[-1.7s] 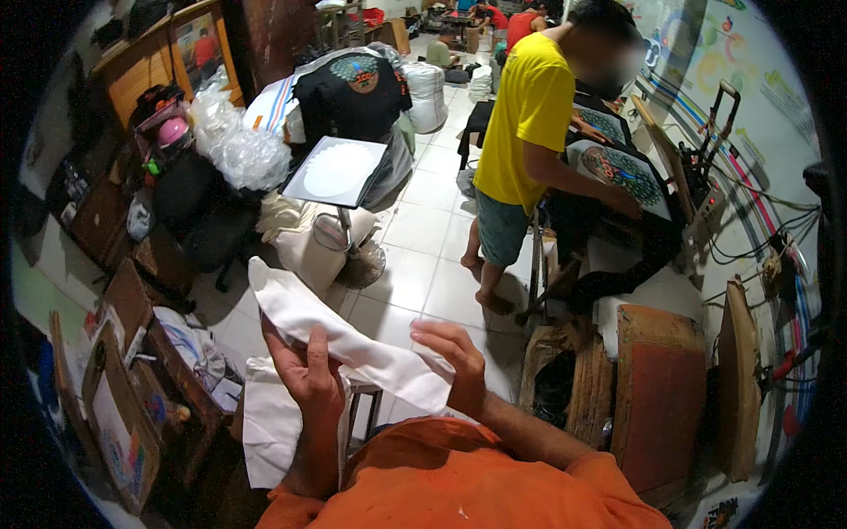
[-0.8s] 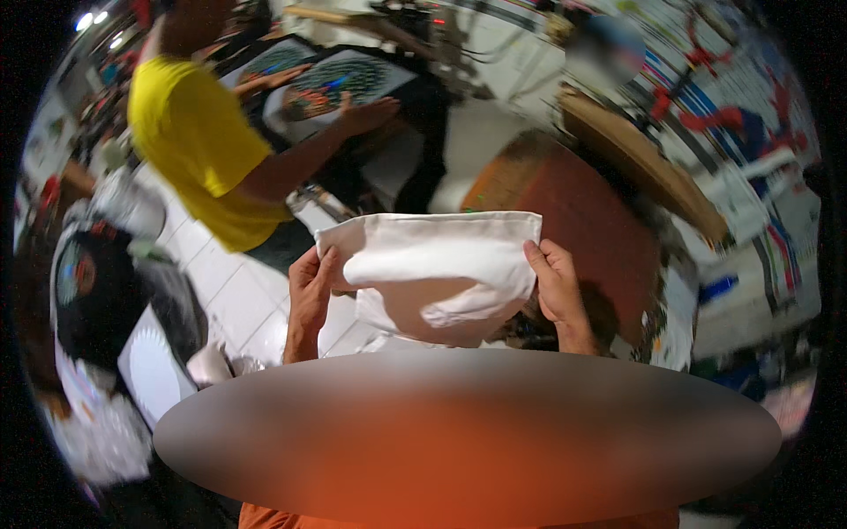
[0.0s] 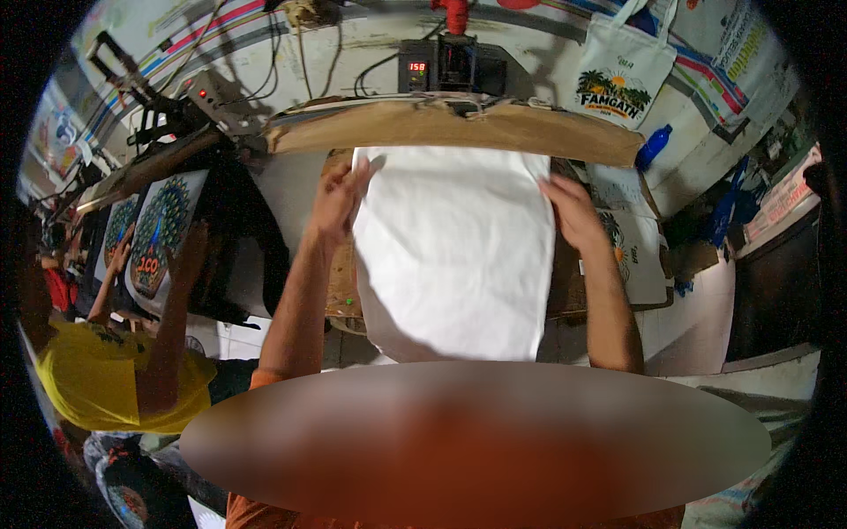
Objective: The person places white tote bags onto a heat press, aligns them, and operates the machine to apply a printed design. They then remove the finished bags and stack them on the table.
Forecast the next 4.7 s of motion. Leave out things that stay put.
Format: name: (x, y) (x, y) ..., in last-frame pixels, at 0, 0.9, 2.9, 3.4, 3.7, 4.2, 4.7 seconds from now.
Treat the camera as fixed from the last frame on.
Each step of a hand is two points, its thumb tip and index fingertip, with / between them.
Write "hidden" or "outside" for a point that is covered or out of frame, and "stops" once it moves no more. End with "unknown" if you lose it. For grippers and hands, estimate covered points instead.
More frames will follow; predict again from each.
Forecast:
white tote bag: (453, 251) (459, 254) (465, 190) stops
heat press lid with red lever handle: (450, 126) (450, 126) (411, 187) (403, 199) (425, 195) stops
left hand: (363, 164)/(371, 172) (447, 216)/(441, 182) (548, 337)/(552, 311) (553, 252)/(524, 243) (510, 287)/(497, 267) (485, 296)/(482, 267) (471, 276)/(456, 269)
right hand: (545, 183)/(532, 177) (488, 216)/(506, 183) outside (467, 281)/(462, 249) (455, 297)/(451, 269) (441, 306)/(440, 281) (444, 313)/(442, 289)

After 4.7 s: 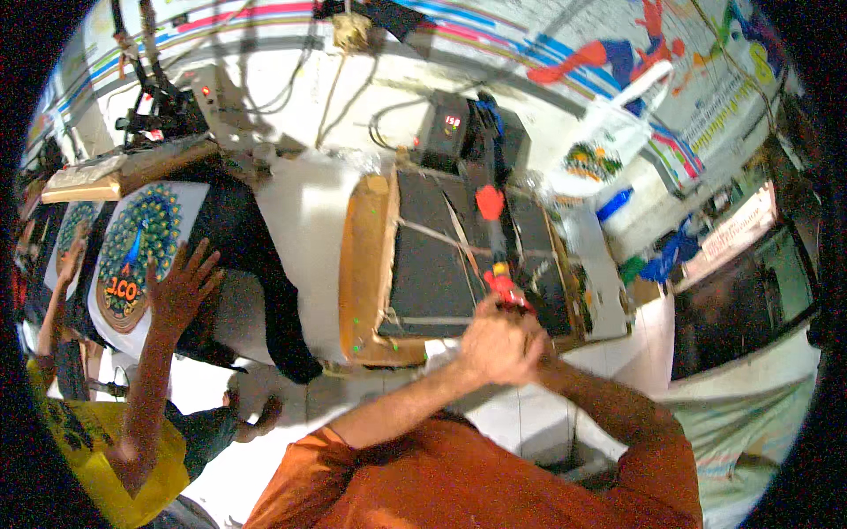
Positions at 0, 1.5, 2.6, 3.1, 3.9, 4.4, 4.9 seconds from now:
FAMGATH printed transfer sheet: hidden (577, 227) (628, 306) (459, 361) (438, 389) (472, 322) (476, 288)
heat press lid with red lever handle: (474, 258) hidden (510, 213) stops
right hand: (487, 366)/(487, 347) (553, 260)/(573, 248) (632, 335)/(621, 323) (517, 357)/(511, 340) (495, 365)/(468, 357) (551, 302)/(535, 283) (528, 303)/(544, 278)

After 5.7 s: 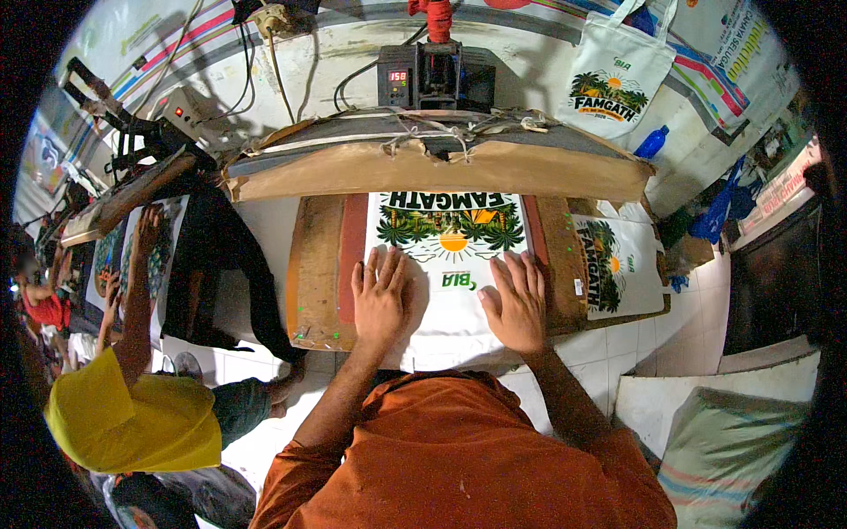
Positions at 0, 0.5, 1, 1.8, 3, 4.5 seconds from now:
FAMGATH printed transfer sheet: (450, 235) (448, 232) (446, 228) (447, 227) (444, 221) (442, 215)
left hand: (408, 284)/(401, 254) (406, 285)/(398, 252) (392, 285)/(390, 255) (347, 289)/(328, 276) (389, 282)/(391, 255) (401, 276)/(399, 246)
right hand: (486, 294)/(498, 261) (484, 291)/(495, 256) (489, 298)/(501, 263) (531, 284)/(545, 277) (494, 295)/(493, 263) (481, 289)/(480, 257)

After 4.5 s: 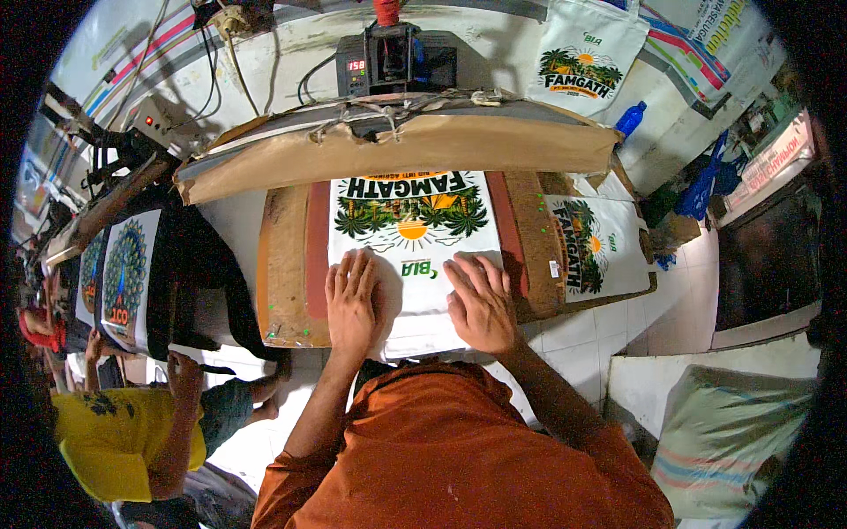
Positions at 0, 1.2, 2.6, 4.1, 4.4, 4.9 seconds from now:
FAMGATH printed transfer sheet: (412, 222) (431, 214) (411, 215) stops
left hand: (374, 288)/(370, 258) (403, 277)/(394, 244) (302, 410)/(284, 398) (330, 346)/(336, 350) (330, 350)/(334, 360) (297, 313)/(295, 317)
right hand: (456, 298)/(452, 265) (485, 282)/(489, 254) (555, 340)/(561, 323) (485, 337)/(492, 322) (488, 327)/(493, 314) (502, 293)/(509, 274)

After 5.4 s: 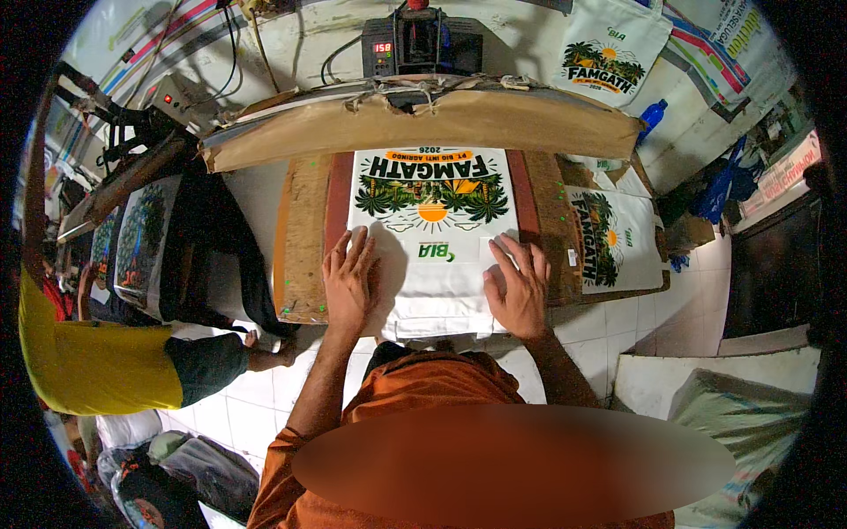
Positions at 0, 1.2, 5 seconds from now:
left hand: (367, 266)/(370, 235) (365, 257)/(366, 231) (425, 261)/(430, 237)

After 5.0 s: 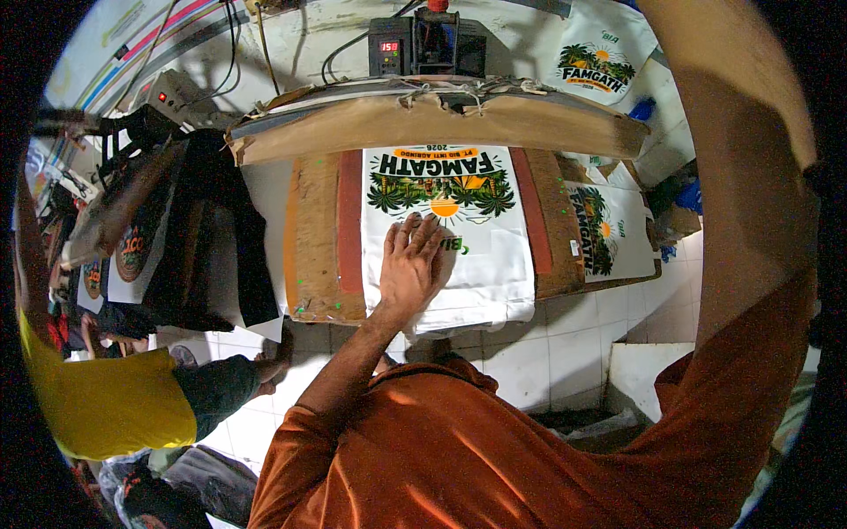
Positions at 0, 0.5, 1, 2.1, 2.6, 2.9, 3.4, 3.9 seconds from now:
FAMGATH printed transfer sheet: (442, 196) (442, 196) (419, 251) hidden hidden hidden hidden hidden
heat press lid with red lever handle: hidden hidden (438, 159) (438, 199) (465, 196) (447, 190) (435, 196) (435, 191)
left hand: (436, 255)/(441, 231) (439, 256)/(438, 230) (224, 248)/(189, 210) (489, 301)/(479, 265) (473, 328)/(450, 296) (464, 318)/(430, 313) (446, 316)/(415, 313) (443, 315)/(416, 307)

